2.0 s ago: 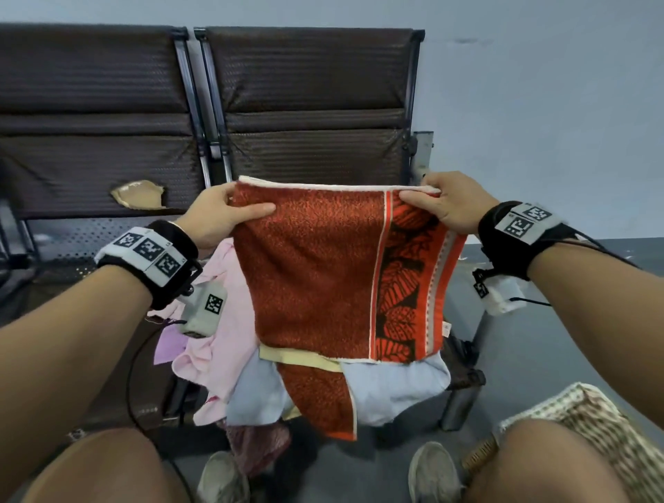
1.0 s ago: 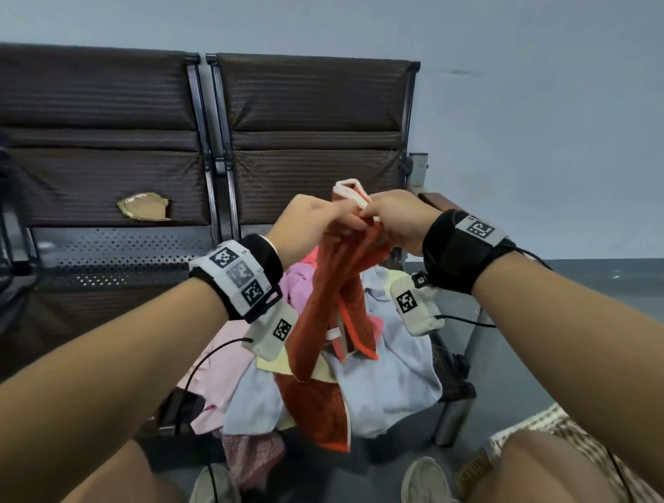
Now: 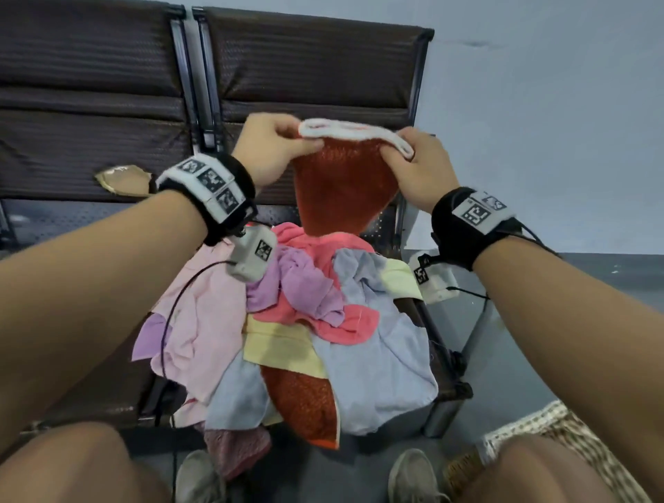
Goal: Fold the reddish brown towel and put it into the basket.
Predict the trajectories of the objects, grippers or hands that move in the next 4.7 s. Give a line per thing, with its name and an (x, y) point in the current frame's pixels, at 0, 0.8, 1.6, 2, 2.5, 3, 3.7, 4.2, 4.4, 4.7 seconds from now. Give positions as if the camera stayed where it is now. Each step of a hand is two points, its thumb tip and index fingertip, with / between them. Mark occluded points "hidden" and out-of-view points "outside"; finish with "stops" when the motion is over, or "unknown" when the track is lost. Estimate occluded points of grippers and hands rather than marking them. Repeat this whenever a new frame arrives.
reddish brown towel with leaf border: (344, 176) (329, 304) (328, 297) (336, 304) (335, 301) (331, 277) (567, 416) outside outside outside
left hand: (323, 148)/(317, 142) (310, 274)/(309, 273) (306, 319)/(316, 286) (303, 293)/(298, 298) (307, 314)/(316, 287) (318, 266)/(315, 247) (576, 401)/(549, 380) outside outside outside/(570, 502)
right hand: (384, 147)/(384, 155) (361, 283)/(361, 283) (349, 335)/(345, 293) (366, 306)/(370, 305) (360, 296)/(373, 298) (337, 293)/(346, 274) (572, 406)/(554, 384) outside outside outside

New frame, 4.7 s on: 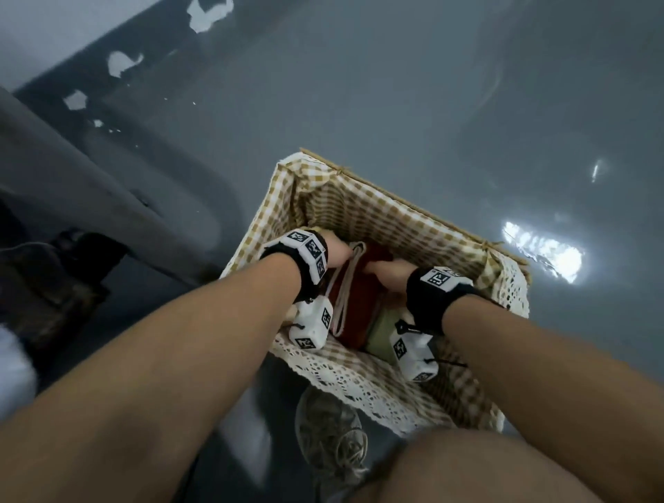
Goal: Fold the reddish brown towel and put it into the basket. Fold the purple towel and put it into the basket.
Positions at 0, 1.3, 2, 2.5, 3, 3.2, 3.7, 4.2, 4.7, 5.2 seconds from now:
left hand: (349, 252)/(342, 257) outside outside outside unknown
right hand: (359, 263)/(369, 267) outside outside unknown

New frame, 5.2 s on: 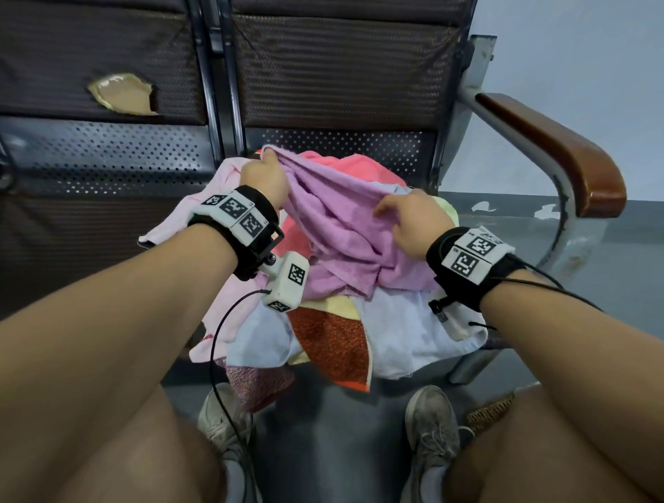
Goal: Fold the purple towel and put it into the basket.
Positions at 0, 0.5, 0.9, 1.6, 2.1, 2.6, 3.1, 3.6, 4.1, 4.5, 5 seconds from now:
purple towel: (348, 228) (343, 226) (353, 221) (354, 234) (350, 239) (346, 232) (345, 230) (362, 192) (364, 160) (375, 179) (382, 182)
left hand: (267, 146)/(275, 168) (336, 154)/(340, 150) (309, 153)/(299, 147) (271, 169)/(277, 167) (264, 164)/(258, 188) (263, 149)/(265, 171) (257, 161)/(263, 178) (286, 123)/(291, 113) outside (277, 47)/(254, 47) (289, 38)/(289, 51)
right hand: (399, 221)/(375, 213) (346, 224)/(353, 237) (393, 200)/(393, 219) (421, 223)/(426, 239) (409, 248)/(428, 264) (396, 241)/(398, 249) (402, 226)/(393, 219) (455, 165)/(436, 166) (502, 51)/(493, 31) (488, 128)/(500, 136) (478, 84)/(527, 110)

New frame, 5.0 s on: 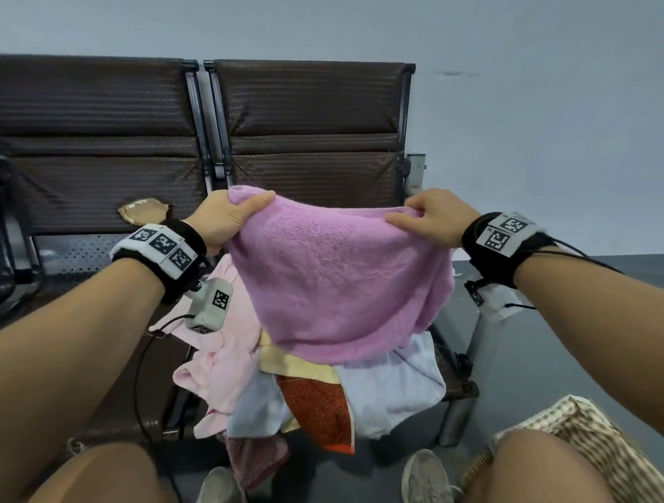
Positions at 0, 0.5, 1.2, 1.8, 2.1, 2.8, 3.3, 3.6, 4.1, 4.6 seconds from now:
purple towel: (340, 275) (335, 264) (337, 271) (353, 266) (353, 262) (336, 300) (335, 321) (335, 322) (331, 314) (332, 328)
left hand: (271, 196)/(271, 203) (269, 189)/(265, 197) (336, 183)/(336, 187) (330, 205)/(336, 207) (319, 171)/(316, 183) (300, 302)/(304, 302) (304, 283)/(303, 290) (294, 278)/(293, 281) (302, 333)/(303, 324) (299, 297)/(291, 311)
right hand: (390, 213)/(424, 225) (389, 219)/(423, 224) (357, 186)/(349, 202) (354, 197)/(349, 209) (380, 209)/(389, 211) (376, 312)/(377, 319) (362, 297)/(366, 305) (362, 289)/(362, 297) (364, 341)/(361, 334) (352, 322)/(362, 326)

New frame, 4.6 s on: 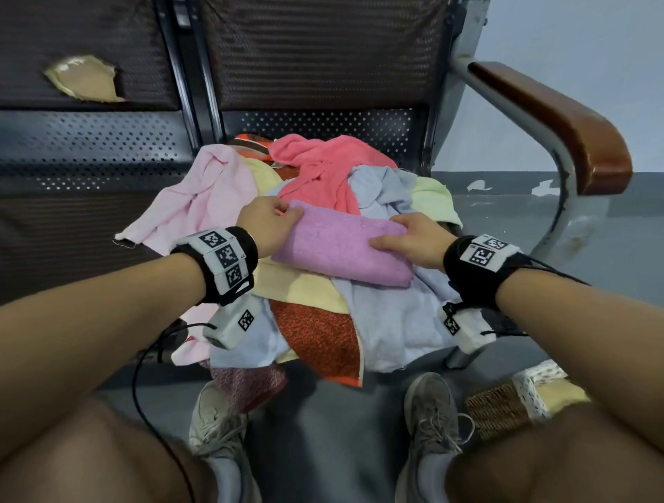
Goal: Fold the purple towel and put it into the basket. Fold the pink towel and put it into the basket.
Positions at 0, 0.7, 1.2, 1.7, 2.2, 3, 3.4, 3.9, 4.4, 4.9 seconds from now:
purple towel: (342, 245) (354, 203) (572, 305) outside outside hidden hidden hidden hidden hidden
coral pink towel: (327, 174) (327, 174) (327, 174) (327, 174) (327, 174) (327, 174) (327, 174) (308, 183) (289, 176) (299, 216)
left hand: (299, 203)/(289, 221) (343, 175)/(343, 192) (570, 303)/(580, 286) outside outside/(620, 498) (494, 263)/(492, 260) (306, 254)/(303, 235) (326, 236)/(320, 195) (270, 166)/(274, 184) (307, 197)/(323, 195)
right hand: (369, 239)/(381, 244) (354, 240)/(360, 189) (583, 295)/(563, 278) outside outside (503, 245)/(494, 242) (332, 241)/(336, 221) (321, 190)/(325, 207) (352, 213)/(359, 218) (318, 208)/(328, 185)

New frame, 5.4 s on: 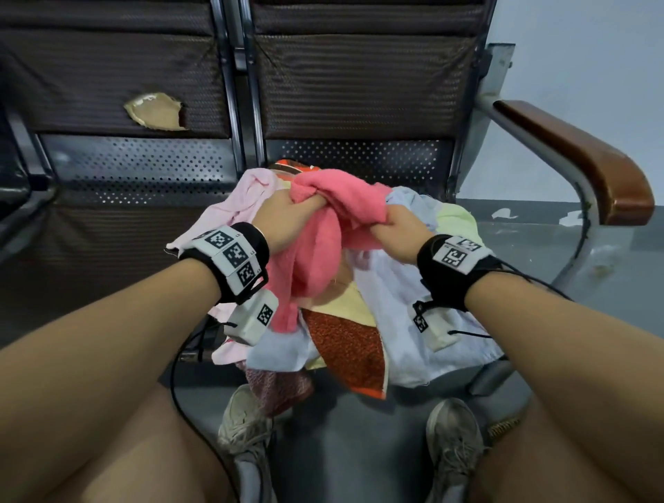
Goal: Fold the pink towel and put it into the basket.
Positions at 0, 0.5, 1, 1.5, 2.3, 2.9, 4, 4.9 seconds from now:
coral pink towel: (327, 228) (360, 266) (359, 266) (368, 269) (368, 267) (359, 246) (362, 240) (364, 226)
left hand: (328, 196)/(323, 200) (340, 223)/(335, 208) (354, 208)/(351, 208) (341, 197)/(347, 211) (343, 197)/(359, 185) (331, 150)/(342, 143) (273, 181)/(288, 177) (314, 171)/(305, 144)
right hand: (367, 231)/(364, 232) (393, 225)/(395, 209) (399, 210)/(392, 217) (393, 212)/(405, 226) (399, 230)/(381, 240) (378, 228)/(392, 250) (439, 226)/(437, 237) (455, 207)/(467, 226)

